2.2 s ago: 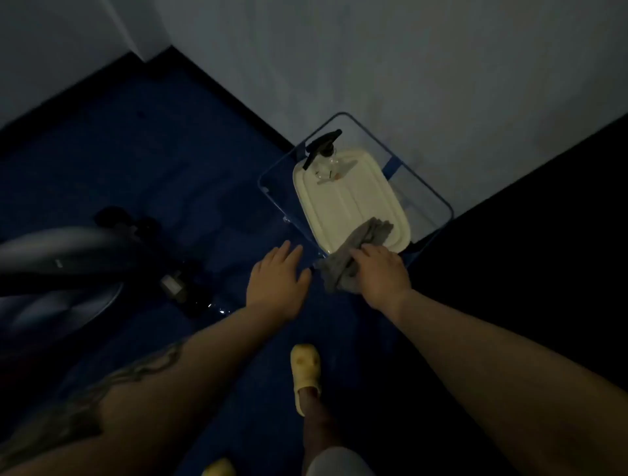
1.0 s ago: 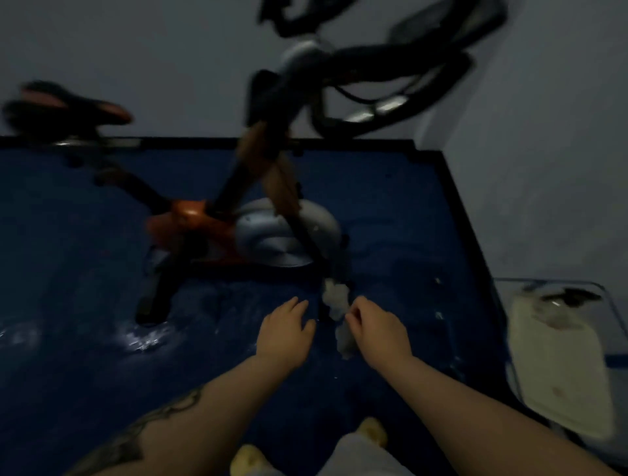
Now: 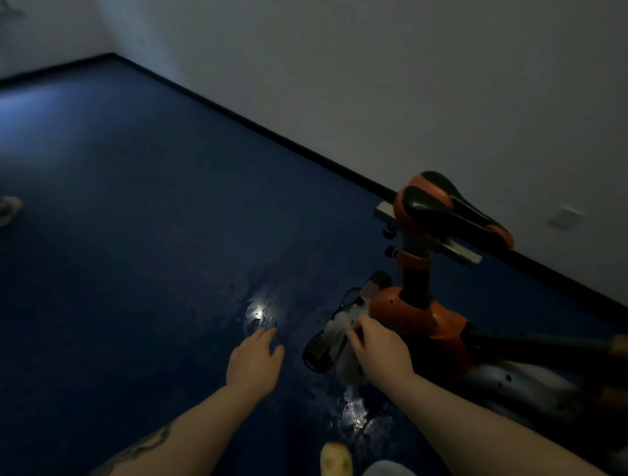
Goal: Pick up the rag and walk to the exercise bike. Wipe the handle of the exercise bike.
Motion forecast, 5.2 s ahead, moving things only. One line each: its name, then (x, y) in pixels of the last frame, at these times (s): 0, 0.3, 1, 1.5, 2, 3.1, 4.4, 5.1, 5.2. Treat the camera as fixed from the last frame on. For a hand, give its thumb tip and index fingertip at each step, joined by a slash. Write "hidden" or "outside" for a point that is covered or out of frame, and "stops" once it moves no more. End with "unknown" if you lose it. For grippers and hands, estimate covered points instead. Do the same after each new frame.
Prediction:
gray cleaning rag: (343, 345) (316, 278) (313, 183) (366, 146) (412, 124) (614, 158) outside outside outside
left hand: (279, 342)/(273, 323) (261, 277)/(258, 269) (294, 174)/(296, 171) (353, 137)/(357, 136) (413, 116)/(421, 118) outside outside outside outside
right hand: (347, 329)/(358, 338) (319, 263)/(327, 269) (325, 173)/(326, 180) (375, 143)/(374, 147) (426, 123)/(421, 127) outside/(627, 160) outside outside outside

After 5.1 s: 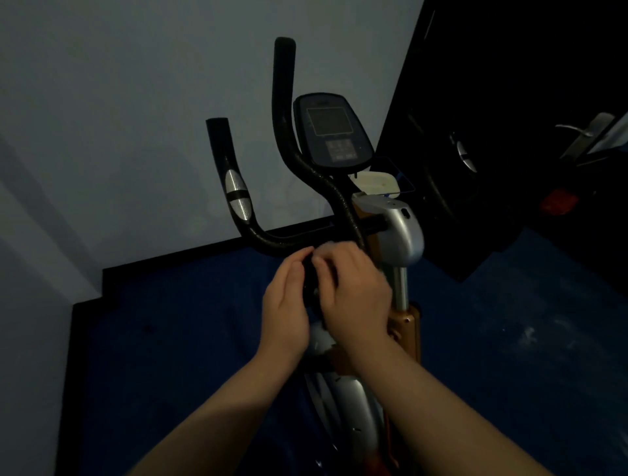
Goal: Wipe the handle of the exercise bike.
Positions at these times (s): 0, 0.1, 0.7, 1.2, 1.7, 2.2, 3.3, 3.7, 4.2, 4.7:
gray cleaning rag: (324, 251) (332, 275) (325, 258) (320, 327) (355, 253) (364, 280) (341, 260) (353, 211) (355, 229) (363, 240)
left hand: (296, 263)/(316, 246) (295, 263)/(315, 247) (292, 258)/(317, 252) (300, 249)/(324, 248) (308, 241)/(328, 244) (307, 241)/(328, 245) (306, 248)/(324, 244) (345, 229)/(333, 216) (323, 226)/(324, 215) (329, 228)/(328, 216)
right hand: (319, 258)/(317, 262) (329, 280)/(326, 283) (313, 242)/(310, 248) (318, 262)/(315, 265) (349, 250)/(348, 241) (379, 237)/(367, 262) (335, 270)/(346, 268) (346, 207)/(351, 207) (343, 232)/(349, 234) (359, 235)/(365, 246)

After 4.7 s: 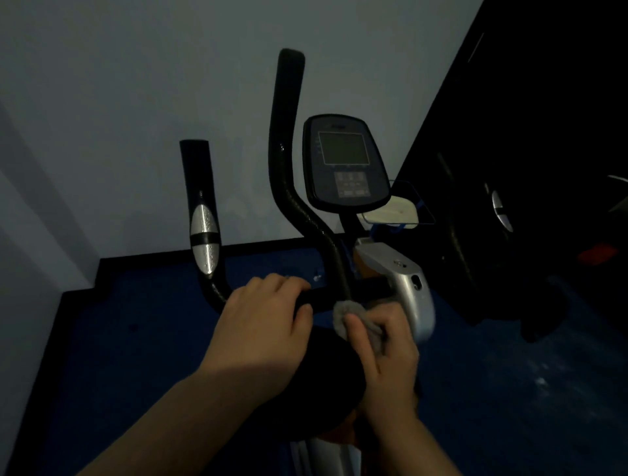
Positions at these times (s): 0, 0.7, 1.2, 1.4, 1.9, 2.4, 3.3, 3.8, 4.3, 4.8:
gray cleaning rag: (353, 322) (366, 249) (344, 264) (345, 278) (339, 277) (296, 212) (292, 188) (291, 132) (293, 66) (301, 135)
left hand: (312, 298)/(316, 277) (312, 291)/(309, 289) (308, 285)/(313, 283) (307, 286)/(313, 282) (309, 283)/(310, 286) (252, 194)/(262, 191) (235, 157)/(240, 168) stops
right hand: (349, 314)/(355, 329) (346, 227)/(363, 220) (324, 250)/(339, 248) (330, 287)/(343, 286) (331, 272)/(343, 281) (289, 192)/(302, 198) (292, 177)/(303, 186) (290, 114)/(302, 122) (300, 49)/(309, 46) (299, 121)/(295, 129)

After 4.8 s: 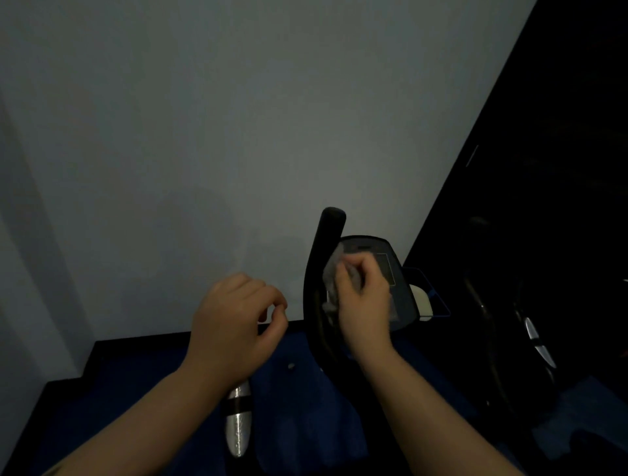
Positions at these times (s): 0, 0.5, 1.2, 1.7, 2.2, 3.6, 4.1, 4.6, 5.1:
gray cleaning rag: (338, 277) (339, 270) (307, 293) (339, 369) (367, 356) (412, 452) (471, 444) (439, 418) (446, 431)
left hand: (276, 306)/(276, 316) (277, 305)/(276, 315) (274, 307)/(273, 315) (275, 308)/(274, 317) (281, 308)/(284, 314) (391, 455)/(398, 395) (408, 472)/(397, 397) outside/(400, 399) (403, 474)/(397, 398)
right hand: (336, 263)/(333, 272) (344, 259)/(346, 263) (302, 302)/(301, 297) (333, 372)/(331, 366) (367, 340)/(361, 340) (420, 458)/(407, 439) (479, 440)/(466, 411) (450, 419)/(426, 401) (462, 451)/(448, 418)

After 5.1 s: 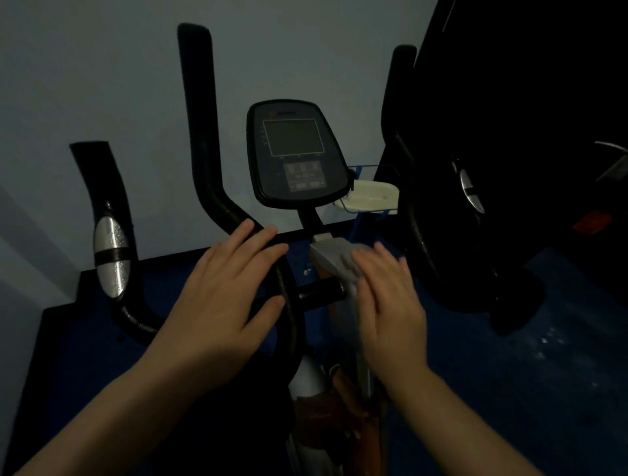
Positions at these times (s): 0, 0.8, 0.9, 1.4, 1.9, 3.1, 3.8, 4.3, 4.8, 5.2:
gray cleaning rag: (348, 267) (319, 236) (204, 244) (169, 312) (176, 335) (83, 251) (61, 128) (70, 148) (104, 251) (129, 303)
left hand: (285, 295)/(289, 237) (200, 263)/(211, 230) (137, 263)/(143, 231) (106, 286)/(113, 247) (106, 275)/(112, 239) (63, 192)/(76, 136) outside/(64, 134) outside/(44, 116) (32, 178)/(80, 150) (107, 223)/(158, 240)
right hand: (360, 280)/(353, 257) (320, 211)/(311, 193) (209, 243)/(195, 220) (167, 334)/(157, 286) (167, 333)/(159, 295) (55, 226)/(111, 227) (67, 113)/(59, 115) (76, 173)/(64, 134) (97, 229)/(129, 256) (121, 288)/(148, 304)

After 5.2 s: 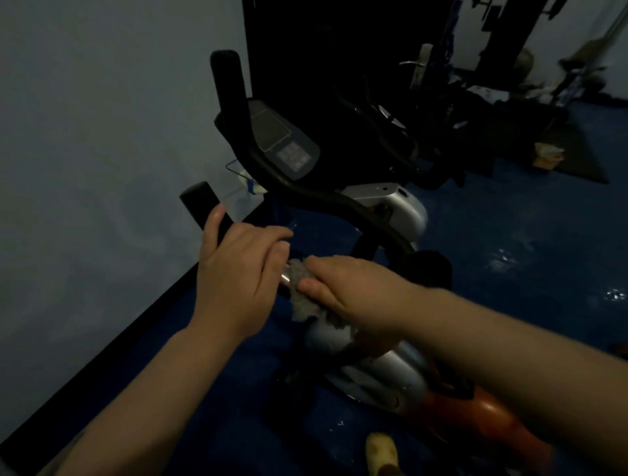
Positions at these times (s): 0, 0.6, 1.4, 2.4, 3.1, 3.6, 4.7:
gray cleaning rag: (305, 292) (344, 271) (331, 290) (288, 280) (170, 169) (271, 273) (311, 282)
left hand: (278, 234)/(286, 239) (277, 239)/(273, 261) (278, 242)/(278, 261) (187, 196)/(209, 170) (159, 207)/(173, 171) (241, 208)/(248, 177) (284, 227)/(296, 245)
right hand: (298, 283)/(311, 287) (360, 278)/(341, 274) (332, 313)/(322, 283) (292, 261)/(293, 261) (167, 174)/(161, 159) (266, 254)/(274, 261) (309, 281)/(304, 269)

